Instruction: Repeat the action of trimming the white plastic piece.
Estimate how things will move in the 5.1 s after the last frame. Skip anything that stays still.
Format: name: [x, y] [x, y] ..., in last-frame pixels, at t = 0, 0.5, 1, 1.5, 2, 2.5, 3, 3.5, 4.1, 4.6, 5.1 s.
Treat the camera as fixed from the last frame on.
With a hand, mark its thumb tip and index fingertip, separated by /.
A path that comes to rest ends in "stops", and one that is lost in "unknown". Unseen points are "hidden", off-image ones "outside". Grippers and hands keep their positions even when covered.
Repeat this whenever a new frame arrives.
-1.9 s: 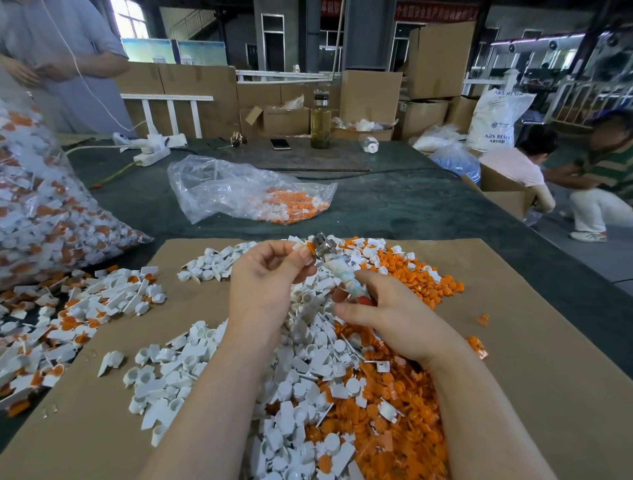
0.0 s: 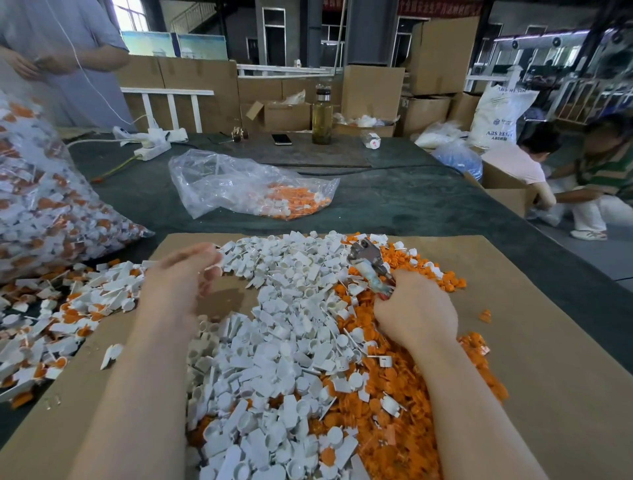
metal pliers with taped red handles: [370, 271] [359, 276] [375, 252] [364, 243] [364, 243] [361, 243] [362, 239] [373, 233] [372, 233] [358, 236] [369, 247]
small white plastic piece: hidden hidden [295, 263] [331, 278] [330, 270] [336, 268] [336, 265] [327, 261] [338, 254] [337, 258] [324, 251]
small orange plastic cap: hidden hidden hidden [353, 270] [350, 270] [345, 268] [349, 263] [345, 263] [349, 252] [346, 257] [329, 250]
left hand: [218, 248]/[215, 245] [294, 306]/[285, 297] [298, 262]/[289, 272] [324, 277]/[332, 270] [328, 269]/[330, 268] [336, 257]/[335, 261] [336, 257]/[331, 258] [334, 268]/[327, 260] [346, 262]/[340, 258] [344, 263]/[342, 260] [325, 250]/[320, 251]
right hand: [381, 294]/[387, 295] [365, 296]/[373, 289] [366, 276]/[376, 280] [349, 272]/[356, 274] [349, 270]/[356, 275] [341, 270]/[346, 272] [345, 267]/[349, 262] [350, 258]/[355, 262] [349, 252]/[361, 257] [344, 261]/[353, 259] [356, 283]/[355, 277]

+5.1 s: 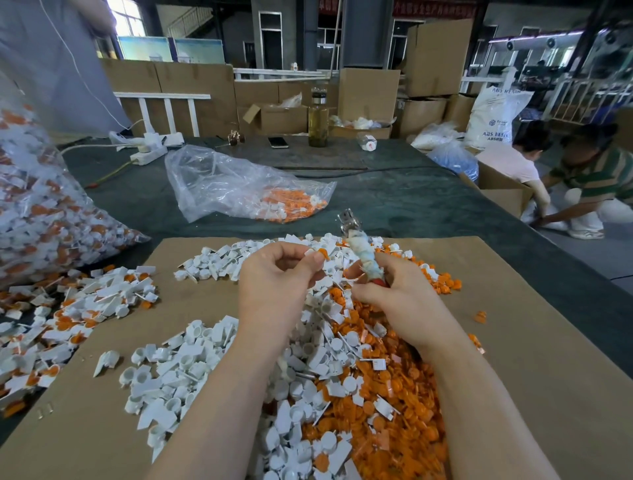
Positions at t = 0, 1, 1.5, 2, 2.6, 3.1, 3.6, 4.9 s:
metal pliers with taped red handles: [362, 249] [335, 271] [385, 251] [375, 271] [365, 276] [372, 243] [359, 236] [352, 237]
small white plastic piece: [318, 254] [301, 247] hidden hidden hidden hidden hidden hidden
small orange plastic cap: [322, 253] [307, 248] hidden hidden hidden hidden hidden hidden
small white plastic piece: hidden hidden hidden hidden hidden [260, 294] [311, 260] [326, 262]
left hand: [318, 253]/[314, 255] [305, 252]/[304, 249] unknown
right hand: [350, 286]/[349, 280] [330, 303]/[328, 304] [373, 270]/[379, 284] [383, 297]/[390, 300] [370, 296]/[384, 298] [357, 269]/[363, 262] [336, 265]/[349, 253] [344, 272]/[343, 256]

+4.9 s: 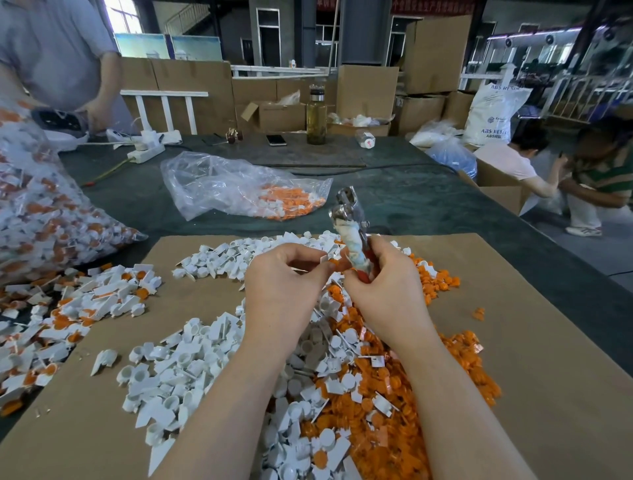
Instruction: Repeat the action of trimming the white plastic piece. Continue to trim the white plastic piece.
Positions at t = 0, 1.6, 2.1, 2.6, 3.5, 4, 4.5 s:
metal pliers with taped red handles: [351, 234] [333, 270] [378, 254] [365, 274] [359, 280] [367, 247] [368, 231]
small white plastic piece: [324, 259] [299, 245] hidden hidden hidden hidden hidden
small orange plastic cap: [335, 262] [304, 245] hidden hidden hidden hidden hidden
small white plastic piece: hidden hidden hidden hidden [241, 277] [278, 248] [309, 253]
left hand: [335, 255]/[331, 256] [304, 251]/[298, 246] unknown
right hand: [343, 269]/[342, 253] [327, 303]/[330, 299] [375, 276]/[383, 289] [372, 299]/[379, 299] [361, 303]/[372, 299] [355, 268]/[365, 271] [340, 255]/[348, 256]

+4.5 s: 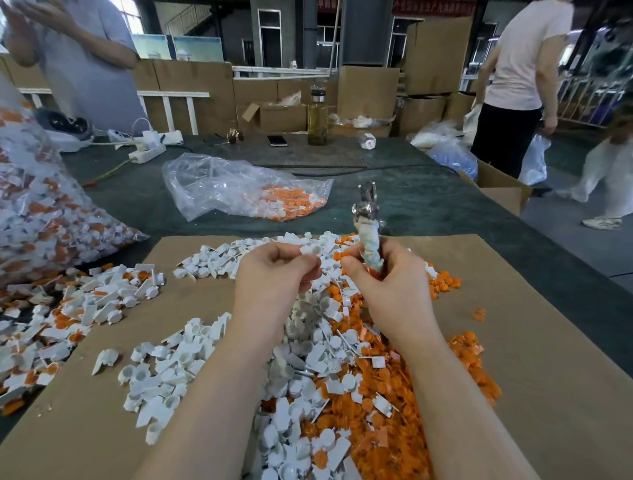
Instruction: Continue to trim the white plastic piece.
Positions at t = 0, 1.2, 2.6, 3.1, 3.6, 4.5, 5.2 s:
metal pliers with taped red handles: [369, 232] [351, 239] [335, 270] [383, 256] [378, 281] [376, 257] [365, 233]
small white plastic piece: [310, 253] [328, 256] [298, 245] hidden hidden hidden hidden
small orange plastic cap: [339, 256] [339, 257] [305, 245] hidden hidden hidden hidden
small white plastic piece: hidden hidden hidden hidden hidden [274, 269] [321, 259]
left hand: [313, 255]/[308, 254] [337, 252]/[332, 262] [303, 250]/[298, 252] unknown
right hand: [341, 256]/[349, 257] [341, 269]/[344, 266] [326, 299]/[331, 299] [379, 279]/[388, 288] [385, 306]/[391, 306] [368, 278]/[379, 283] [343, 254]/[347, 254]

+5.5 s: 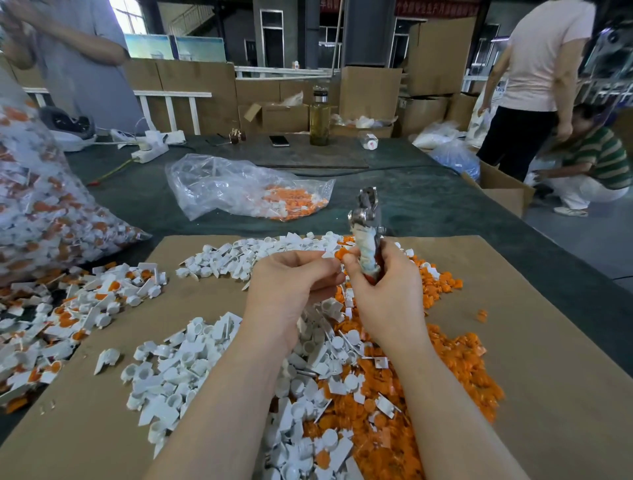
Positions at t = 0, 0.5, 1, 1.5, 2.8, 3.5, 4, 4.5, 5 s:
metal pliers with taped red handles: [366, 236] [363, 236] [355, 238] [359, 251] [345, 267] [337, 268] [376, 254] [373, 275] [333, 274]
small white plastic piece: [329, 255] [333, 255] [332, 255] [319, 249] [311, 245] [307, 243] hidden hidden hidden
small orange plastic cap: [341, 254] [343, 253] [341, 254] [325, 248] [318, 247] [312, 245] hidden hidden hidden
left hand: [338, 263]/[329, 259] [342, 263]/[334, 259] [337, 258]/[333, 261] [321, 250]/[318, 250] [313, 248]/[314, 248] [306, 248]/[308, 248] unknown
right hand: [343, 252]/[353, 249] [342, 254]/[353, 255] [342, 259]/[348, 255] [342, 277]/[347, 274] [331, 296]/[335, 292] [330, 296]/[328, 295] [367, 274]/[379, 287] [377, 300]/[387, 303] [335, 301]/[342, 282]

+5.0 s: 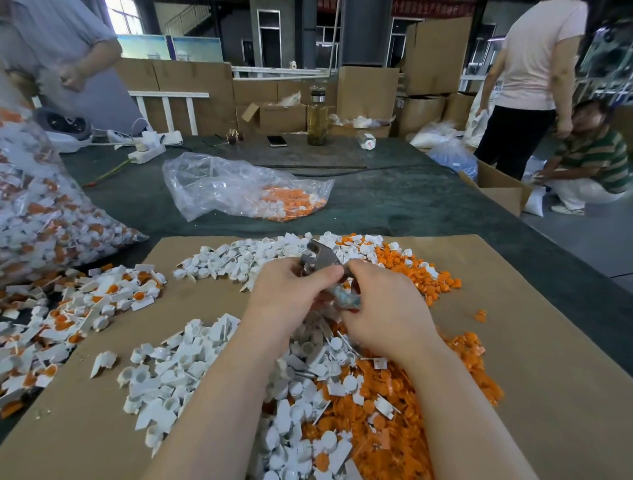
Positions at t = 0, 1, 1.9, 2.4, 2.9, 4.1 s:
metal pliers with taped red handles: [331, 275] [353, 289] [366, 246] [368, 233] [376, 221] [359, 225]
small white plastic piece: hidden hidden hidden [310, 270] [321, 256] [333, 246]
left hand: [346, 266]/[338, 274] [326, 344]/[329, 302] [328, 324]/[325, 289] [318, 269]/[318, 263] [327, 258]/[318, 252] [341, 251]/[337, 238]
right hand: [334, 302]/[341, 283] [348, 324]/[368, 318] [361, 269]/[363, 275] [349, 263]/[349, 261] [350, 248]/[352, 250] [345, 251]/[355, 254]

